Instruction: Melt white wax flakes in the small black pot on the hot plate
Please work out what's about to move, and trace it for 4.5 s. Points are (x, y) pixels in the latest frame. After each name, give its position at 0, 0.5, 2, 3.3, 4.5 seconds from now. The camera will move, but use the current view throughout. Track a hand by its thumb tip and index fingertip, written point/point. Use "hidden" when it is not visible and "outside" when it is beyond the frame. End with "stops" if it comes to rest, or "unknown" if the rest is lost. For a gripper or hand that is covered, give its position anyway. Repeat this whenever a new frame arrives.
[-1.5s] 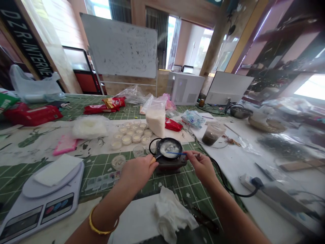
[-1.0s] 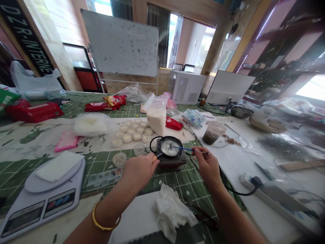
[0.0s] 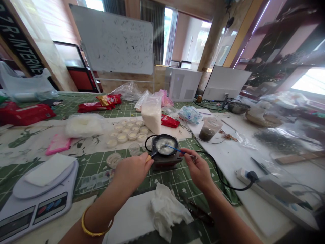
thin blue stirring stick: (180, 151) (184, 147) (175, 155) (179, 142) (188, 143)
right hand: (186, 154)/(182, 150) (188, 153)/(184, 147) (186, 156)/(181, 153) (182, 143)/(179, 144) (197, 142)/(195, 142)

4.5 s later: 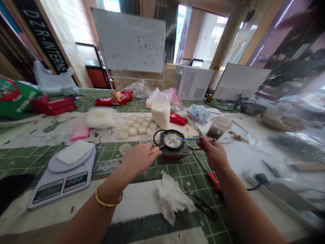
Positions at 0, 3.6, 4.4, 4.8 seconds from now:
black smartphone: (13, 190) hidden (136, 204) (136, 205)
right hand: (204, 138)/(202, 139) (198, 144)/(198, 142) stops

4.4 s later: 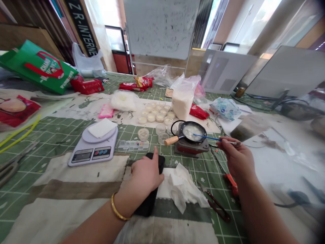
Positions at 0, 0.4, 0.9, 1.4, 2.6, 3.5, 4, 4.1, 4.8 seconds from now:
thin blue stirring stick: (215, 139) (215, 140) (215, 140) (212, 140) (212, 142) (212, 142) (212, 142) (213, 141) (205, 137)
left hand: (162, 173)/(155, 147) (160, 173)/(155, 149) (143, 175)/(153, 144) (145, 150)/(148, 139) (150, 219)/(156, 183) (140, 211)/(144, 179) (127, 180)/(133, 157) (125, 168)/(131, 151) (149, 145)/(148, 145)
right hand: (223, 140)/(222, 138) (222, 140)/(222, 138) (223, 141)/(223, 140) (221, 142)/(222, 141) (219, 144)/(219, 142) (219, 143)/(219, 142) (219, 142)/(219, 141) (220, 142)/(219, 140) (214, 139)/(212, 137)

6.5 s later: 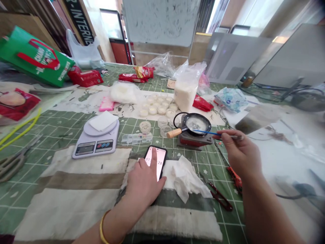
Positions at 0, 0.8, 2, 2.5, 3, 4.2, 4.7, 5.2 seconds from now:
thin blue stirring stick: (217, 134) (220, 128) (215, 125) (224, 131) (223, 123) (223, 118) (221, 122) (212, 125)
black smartphone: (153, 171) (138, 178) hidden (73, 130) stops
left hand: (163, 174)/(154, 148) (145, 177)/(138, 146) unknown
right hand: (223, 134)/(219, 131) (226, 131)/(223, 129) (225, 126)/(221, 127) (227, 125)/(223, 128) (231, 124)/(227, 128) (223, 117)/(219, 122) (228, 124)/(224, 127) (225, 127)/(221, 130)

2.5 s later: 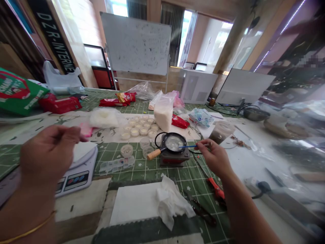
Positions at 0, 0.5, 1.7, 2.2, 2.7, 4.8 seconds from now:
thin blue stirring stick: (194, 146) (192, 139) (191, 136) (191, 139) (185, 143) (186, 139)
right hand: (195, 141)/(194, 144) (198, 141)/(196, 143) (191, 136)/(190, 139) (196, 140)/(194, 143) (193, 144)/(192, 146) (195, 140)/(192, 141)

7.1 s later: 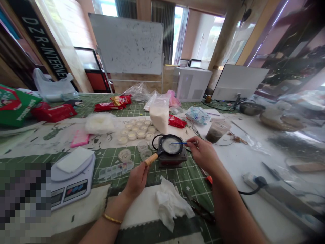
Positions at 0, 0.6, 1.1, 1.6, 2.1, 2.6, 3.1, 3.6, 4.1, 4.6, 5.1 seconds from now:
thin blue stirring stick: (184, 143) (185, 143) (180, 148) (193, 142) (189, 140) (193, 141) (183, 142) (196, 146) (189, 142) (189, 146) (191, 143)
left hand: (147, 167)/(149, 168) (150, 171)/(144, 184) (152, 172)/(147, 184) (153, 173)/(149, 184) (153, 173)/(148, 184) (153, 173)/(149, 184) (153, 174)/(149, 185) (148, 169)/(152, 169) (146, 171)/(144, 181) (149, 169)/(149, 160) (150, 169)/(150, 159)
right hand: (191, 144)/(189, 146) (191, 145)/(189, 146) (189, 146)/(187, 147) (196, 141)/(195, 142) (192, 139)/(191, 140) (199, 137)/(198, 140) (193, 139)/(193, 143) (194, 140)/(195, 144) stops

